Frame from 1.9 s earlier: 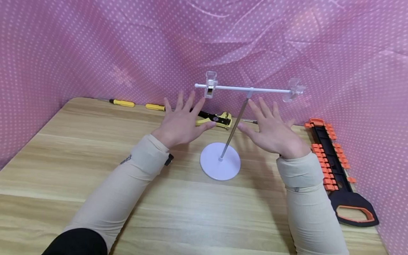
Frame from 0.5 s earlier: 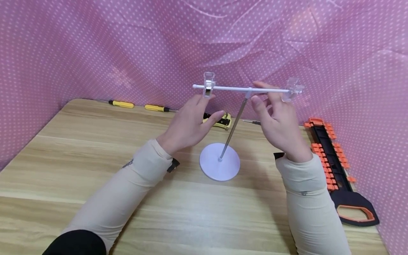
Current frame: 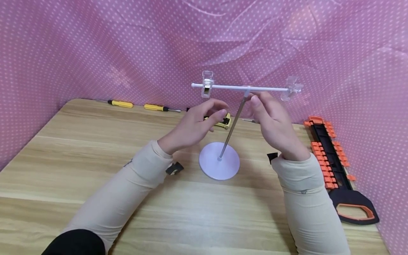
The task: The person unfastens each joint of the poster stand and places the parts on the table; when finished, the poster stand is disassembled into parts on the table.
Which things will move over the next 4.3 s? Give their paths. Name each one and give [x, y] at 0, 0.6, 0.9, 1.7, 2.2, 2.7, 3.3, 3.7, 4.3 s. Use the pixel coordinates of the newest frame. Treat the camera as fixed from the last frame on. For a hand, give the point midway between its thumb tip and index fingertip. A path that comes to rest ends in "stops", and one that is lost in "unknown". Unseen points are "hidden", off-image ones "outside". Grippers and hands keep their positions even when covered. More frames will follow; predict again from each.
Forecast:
white crossbar with clear clips: [248, 89] [248, 89] [246, 92] [247, 97] stops
left hand: [225, 111] [233, 124] [234, 127] [234, 135] [234, 137] [233, 140] stops
right hand: [245, 97] [239, 100] [239, 102] [238, 99] [240, 98] [238, 105] [237, 108] stops

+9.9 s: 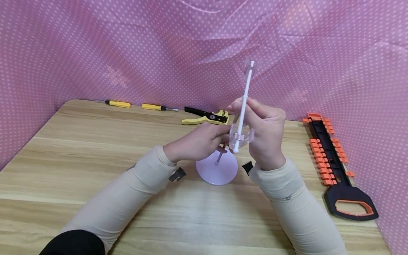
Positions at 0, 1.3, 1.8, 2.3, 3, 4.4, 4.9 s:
white crossbar with clear clips: [245, 97] [317, 76] [322, 74] [331, 74] [310, 87] [254, 131] [252, 133]
right hand: [232, 102] [294, 79] [297, 79] [306, 78] [293, 91] [250, 132] [249, 134]

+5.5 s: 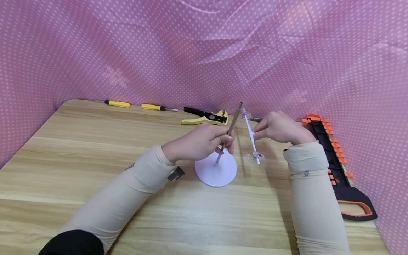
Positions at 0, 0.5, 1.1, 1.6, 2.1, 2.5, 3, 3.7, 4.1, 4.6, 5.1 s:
white crossbar with clear clips: [251, 135] [251, 136] [250, 140] [249, 141] [247, 142] [244, 145] stops
right hand: [248, 136] [247, 138] [247, 140] [245, 141] [244, 143] stops

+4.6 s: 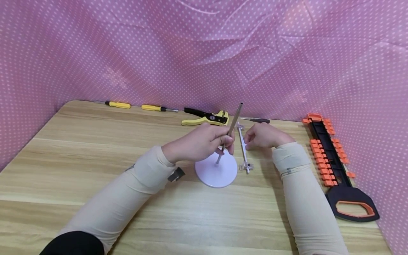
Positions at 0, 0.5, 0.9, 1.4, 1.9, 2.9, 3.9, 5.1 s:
left hand: [230, 144] [230, 144] [230, 145] [229, 145] [230, 145] [229, 144] [227, 152] [223, 160]
right hand: [244, 147] [244, 146] [239, 134] [234, 112] [242, 96] [236, 107] [238, 109] [238, 111]

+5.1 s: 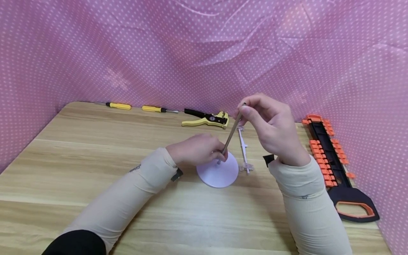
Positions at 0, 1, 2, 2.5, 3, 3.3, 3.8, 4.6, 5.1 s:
left hand: [223, 160] [214, 166] stops

